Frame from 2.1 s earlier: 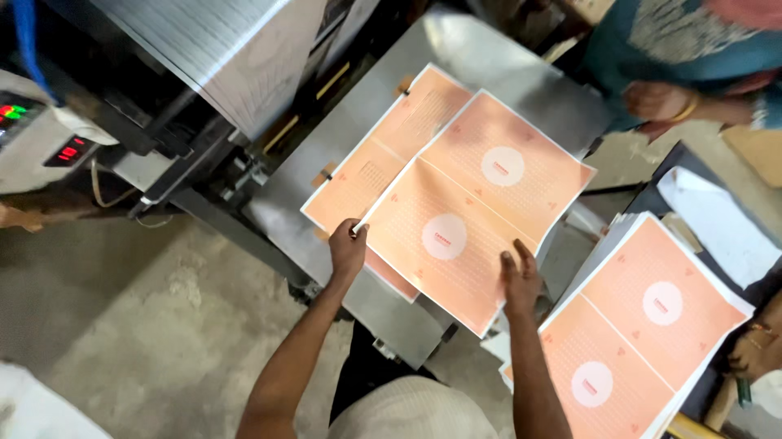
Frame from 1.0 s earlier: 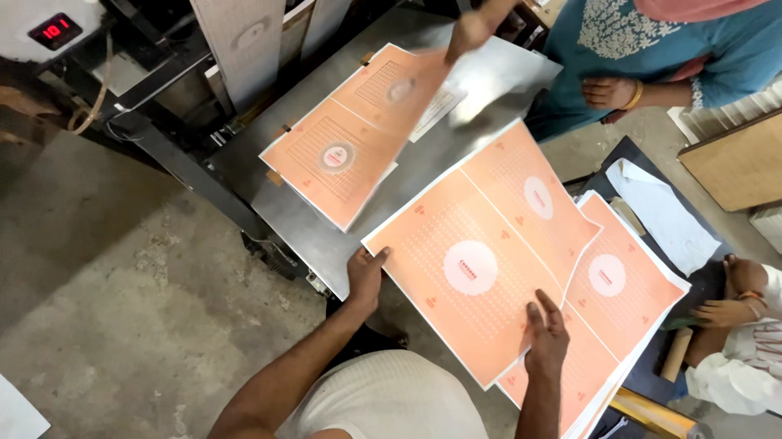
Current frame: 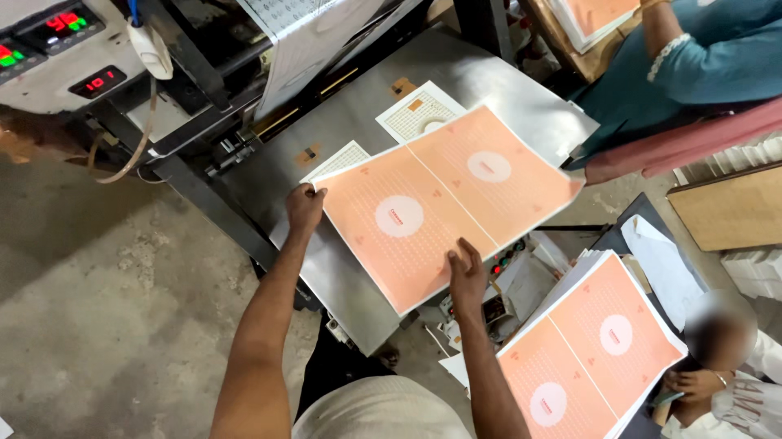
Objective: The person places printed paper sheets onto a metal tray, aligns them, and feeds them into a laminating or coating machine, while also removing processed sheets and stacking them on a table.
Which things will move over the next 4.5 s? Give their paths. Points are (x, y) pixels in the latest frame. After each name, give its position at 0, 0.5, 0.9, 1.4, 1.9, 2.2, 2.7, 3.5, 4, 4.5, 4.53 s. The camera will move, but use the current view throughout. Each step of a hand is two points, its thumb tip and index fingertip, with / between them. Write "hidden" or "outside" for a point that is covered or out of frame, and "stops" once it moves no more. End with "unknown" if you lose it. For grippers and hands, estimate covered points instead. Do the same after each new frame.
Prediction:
orange printed sheet: (442, 195) (409, 160) (405, 157) (433, 150) stops
orange printed sheet: (584, 366) (584, 366) (584, 366) (584, 366) (584, 366) (584, 366) (584, 366) (595, 364) (595, 305) (483, 207) (475, 204)
left hand: (325, 191)/(316, 196) (306, 189)/(293, 185) (298, 183)/(286, 179) (277, 183)/(258, 171) (301, 330)/(293, 332) (311, 369)/(311, 370) (426, 354)/(423, 341) (535, 393)/(534, 378) (552, 309)/(554, 294) (374, 209)/(370, 206) (370, 207)/(365, 204)
right hand: (452, 253)/(461, 241) (436, 212)/(446, 204) (430, 239)/(432, 232) (489, 275)/(493, 273) (485, 257)/(513, 254) (497, 248)/(510, 250) outside outside (604, 415)/(603, 393) (503, 257)/(512, 250) (496, 252)/(505, 245)

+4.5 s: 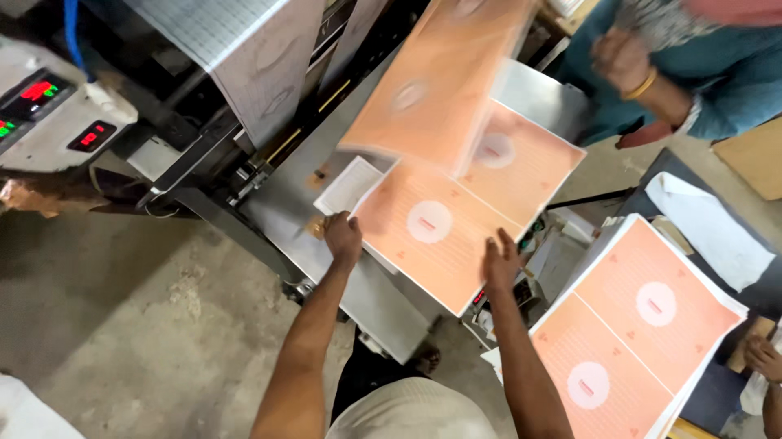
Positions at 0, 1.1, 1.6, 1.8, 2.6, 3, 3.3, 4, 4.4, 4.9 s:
orange printed sheet: (464, 195) hidden hidden hidden (369, 141) (369, 141) hidden hidden hidden hidden
orange printed sheet: (623, 343) (589, 297) (606, 337) (596, 313) (492, 207) (428, 176) (407, 172) hidden hidden hidden
orange printed sheet: hidden hidden hidden hidden (628, 349) (628, 349) (628, 349) (607, 320) (627, 343) (607, 303)
left hand: (356, 219)/(351, 217) (419, 221)/(419, 215) (529, 393)/(528, 370) (553, 379)/(549, 364) (368, 234)/(364, 231) (326, 210)/(320, 208) (299, 203)/(287, 201) (499, 338)/(486, 315) (543, 383)/(534, 362) (536, 315)/(537, 299)
right hand: (492, 242)/(501, 233) (608, 397)/(612, 404) (569, 430)/(574, 436) outside (522, 263)/(535, 252) (460, 224)/(468, 215) (503, 256)/(507, 245) (602, 428)/(605, 434) outside (656, 411)/(636, 383)

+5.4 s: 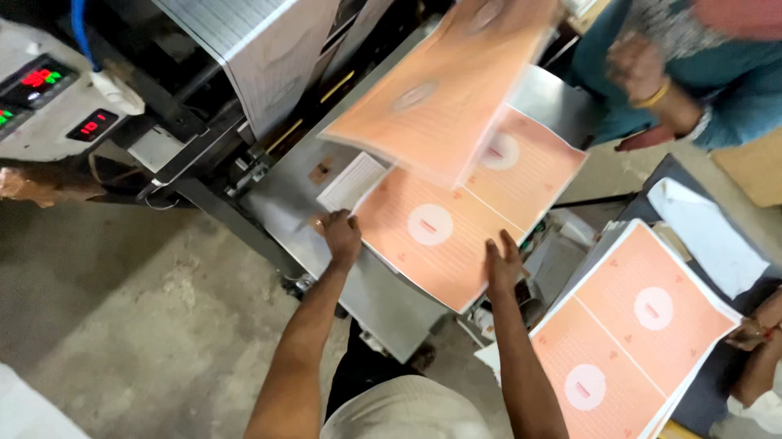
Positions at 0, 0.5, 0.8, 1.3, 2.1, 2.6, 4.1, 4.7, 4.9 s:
orange printed sheet: (464, 198) (421, 160) (378, 126) (378, 126) (378, 126) (378, 126) hidden hidden hidden
orange printed sheet: (621, 346) (621, 346) (621, 346) (588, 308) (605, 310) (482, 198) hidden hidden (372, 192)
orange printed sheet: hidden hidden hidden hidden (624, 357) (624, 357) (587, 310) (583, 290) (589, 242)
left hand: (352, 218)/(349, 212) (309, 186)/(302, 187) (290, 136)/(285, 133) (509, 338)/(499, 312) (577, 329)/(576, 310) (367, 227)/(363, 226) (526, 365)/(522, 342) (578, 339)/(579, 322) (490, 287)/(489, 275)
right hand: (488, 240)/(502, 230) (486, 237)/(488, 227) (539, 298)/(546, 293) (587, 420)/(588, 426) (640, 416)/(639, 395) (514, 254)/(524, 243) (571, 413)/(574, 419) (635, 427)/(629, 404) (637, 387)/(633, 356)

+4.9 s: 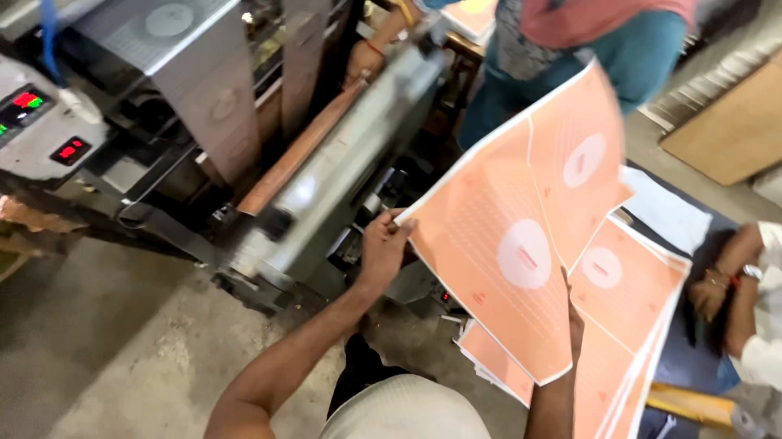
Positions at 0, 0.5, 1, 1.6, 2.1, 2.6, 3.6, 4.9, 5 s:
orange printed sheet: (538, 213) (429, 194) (388, 176) hidden hidden hidden hidden hidden hidden
orange printed sheet: (601, 327) (601, 327) (601, 327) (566, 301) (567, 299) (547, 252) (389, 172) hidden hidden
orange printed sheet: hidden hidden hidden hidden hidden (609, 318) (609, 318) (587, 286) (592, 295)
left hand: (414, 220)/(414, 213) (318, 210)/(315, 208) (279, 201)/(267, 201) (412, 232)/(412, 224) (488, 331)/(479, 312) (487, 244)/(491, 236) (295, 202)/(286, 204) (527, 322)/(519, 309) (554, 310)/(552, 300)
right hand: (559, 290)/(556, 270) (440, 212)/(450, 204) (446, 207)/(450, 200) (598, 381)/(598, 387) (545, 380)/(549, 384) (595, 336)/(590, 318) (449, 204)/(454, 197) (586, 384)/(595, 386) (600, 400)/(627, 404)

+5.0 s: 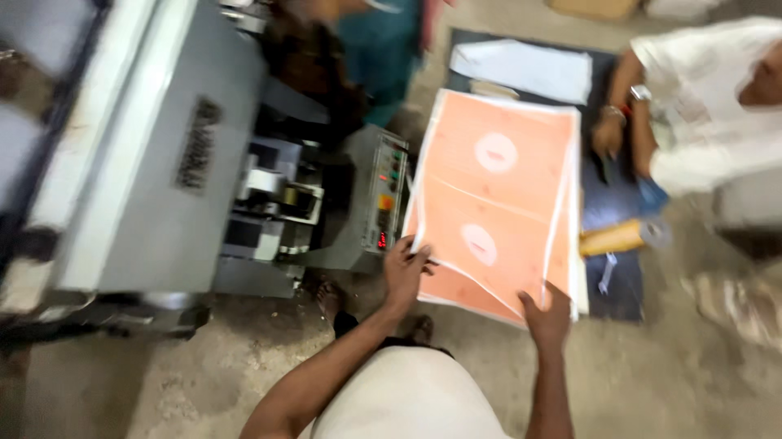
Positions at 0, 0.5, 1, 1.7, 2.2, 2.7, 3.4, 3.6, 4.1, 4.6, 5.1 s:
orange printed sheet: (489, 201) (364, 144) (282, 179) (173, 162) (173, 162) (173, 162) (173, 162) (173, 162) hidden hidden hidden
orange printed sheet: hidden (527, 212) (527, 212) (493, 208) (472, 207) (461, 194) (287, 164) (254, 168) (184, 164) stops
orange printed sheet: hidden hidden hidden hidden (487, 195) (487, 195) (487, 195) (487, 195) (487, 195) (472, 178) (523, 192)
left hand: (427, 248)/(426, 237) (246, 237)/(249, 233) (213, 264)/(207, 266) (168, 230)/(169, 222) (399, 274)/(395, 271) (385, 223)/(383, 214) (227, 252)/(225, 254) (207, 255)/(203, 255) (163, 252)/(152, 256) (271, 212)/(270, 208) (446, 284)/(435, 261)
right hand: (523, 295)/(547, 285) (421, 201)/(412, 193) (316, 192)/(321, 179) (497, 273)/(518, 287) (507, 311)/(506, 317) (505, 278)/(494, 281) (347, 192)/(352, 184) (317, 197)/(328, 195) (345, 197)/(348, 192) (525, 252)/(528, 255) (478, 275)/(485, 278)

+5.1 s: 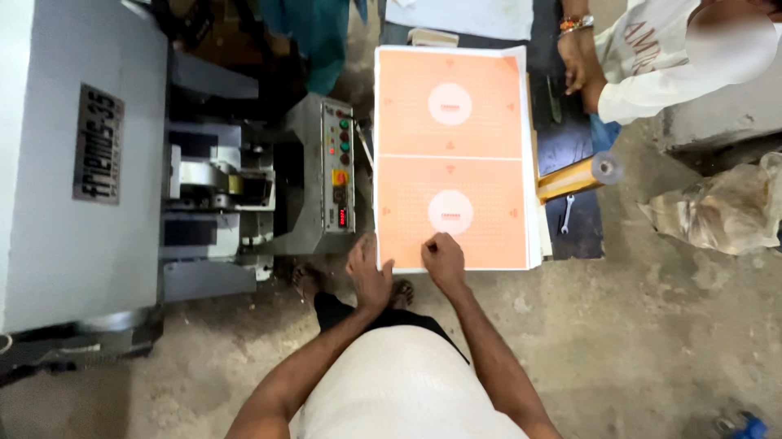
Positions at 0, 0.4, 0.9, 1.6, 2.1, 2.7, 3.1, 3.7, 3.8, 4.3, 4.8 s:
orange printed sheet: (450, 157) (397, 172) (169, 137) (108, 171) hidden hidden hidden outside outside hidden hidden
orange printed sheet: hidden hidden (466, 146) (466, 146) (435, 142) (445, 140) (445, 140) (445, 140) (444, 140) (447, 149) (446, 149)
left hand: (392, 263)/(376, 242) (331, 209)/(332, 196) (179, 242)/(180, 244) (103, 284)/(105, 293) (107, 220)/(108, 215) (398, 252)/(372, 228) (403, 247)/(382, 220) (67, 378)/(55, 378) (102, 351)/(95, 349) (211, 294)/(228, 279) (398, 235)/(394, 225)
right hand: (424, 246)/(431, 247) (471, 227)/(483, 208) (296, 165)/(300, 146) (265, 189)/(267, 177) (478, 217)/(483, 219) (443, 235)/(450, 237) (454, 235)/(461, 236) (401, 239)/(374, 228) (399, 240)/(375, 234) (409, 238)/(400, 231) (481, 236)/(503, 218)

